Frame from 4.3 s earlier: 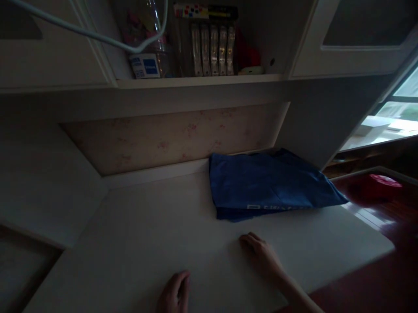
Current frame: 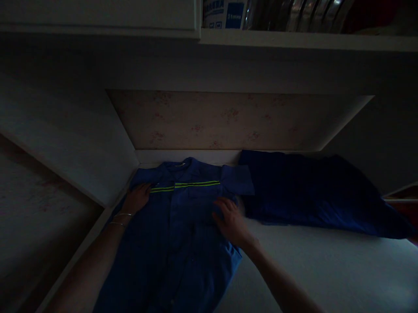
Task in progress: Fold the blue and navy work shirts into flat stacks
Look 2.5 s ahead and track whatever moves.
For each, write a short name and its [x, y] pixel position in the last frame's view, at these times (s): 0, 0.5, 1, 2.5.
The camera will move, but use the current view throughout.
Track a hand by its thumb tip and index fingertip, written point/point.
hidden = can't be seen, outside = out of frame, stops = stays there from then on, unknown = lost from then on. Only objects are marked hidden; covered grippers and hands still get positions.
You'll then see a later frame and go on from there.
blue work shirt with thin green stripes: [175, 237] [179, 245] [205, 236] [205, 236]
navy work shirt with wide reflective stripe: [310, 191] [310, 191] [310, 191] [323, 244]
left hand: [148, 189]/[148, 186] [169, 193]/[167, 186] [195, 200]/[192, 192] outside
right hand: [217, 215]/[214, 205] outside outside outside

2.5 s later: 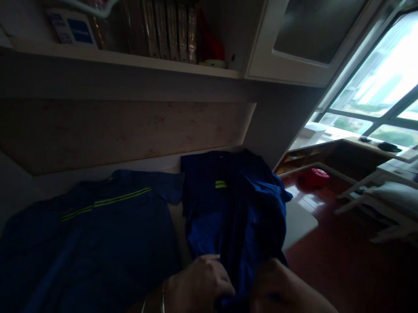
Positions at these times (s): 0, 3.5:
navy work shirt with wide reflective stripe: [235, 217] [112, 249]
left hand: [225, 308]/[235, 302] [80, 238]/[90, 226]
right hand: [249, 290]/[249, 303] [197, 167]/[200, 164]

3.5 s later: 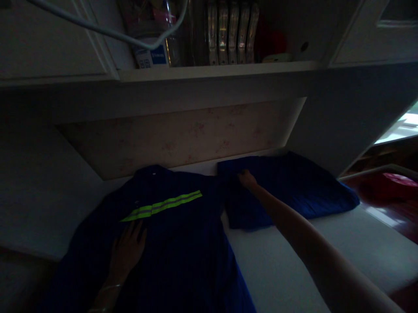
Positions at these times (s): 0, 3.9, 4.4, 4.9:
navy work shirt with wide reflective stripe: [287, 190] [153, 240] [146, 231] [146, 231]
left hand: [139, 239]/[144, 228] [106, 218]/[104, 199] [177, 228]/[175, 218] [176, 229]/[175, 219]
right hand: [238, 173]/[239, 169] [204, 195]/[211, 181] [233, 177]/[233, 180] unknown

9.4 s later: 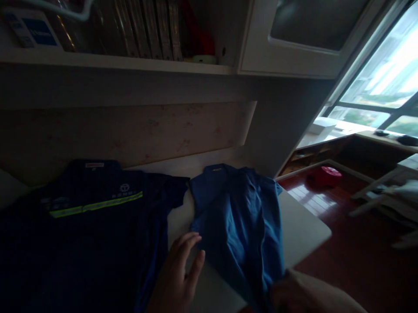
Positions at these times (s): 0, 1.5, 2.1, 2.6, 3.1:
blue NJPC short-sleeved work shirt: [238, 226] [243, 285] [37, 274] [65, 284] outside
left hand: [200, 252]/[201, 238] [173, 282]/[177, 258] outside outside outside
right hand: [280, 312]/[278, 312] [268, 222]/[263, 216] unknown

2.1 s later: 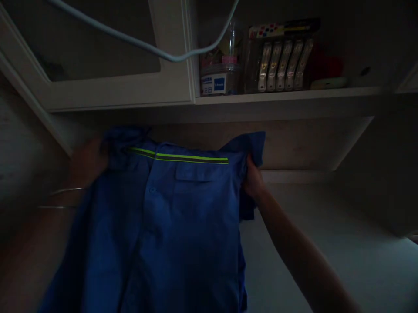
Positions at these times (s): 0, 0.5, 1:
blue NJPC short-sleeved work shirt: [160, 226] [171, 242] [161, 259]
left hand: [111, 143]/[109, 140] [147, 187]/[148, 180] [196, 312]/[197, 295]

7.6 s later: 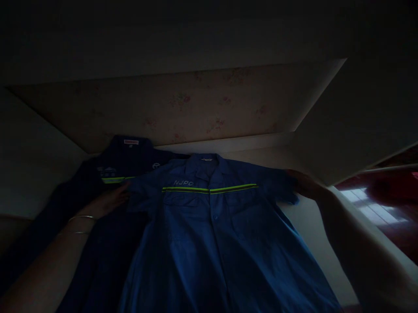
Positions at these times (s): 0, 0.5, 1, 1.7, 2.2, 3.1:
left hand: [131, 181]/[129, 188] [139, 189]/[138, 191] [143, 179]/[141, 173] [195, 204]/[194, 190] [195, 203]/[194, 190] [223, 185]/[227, 185]

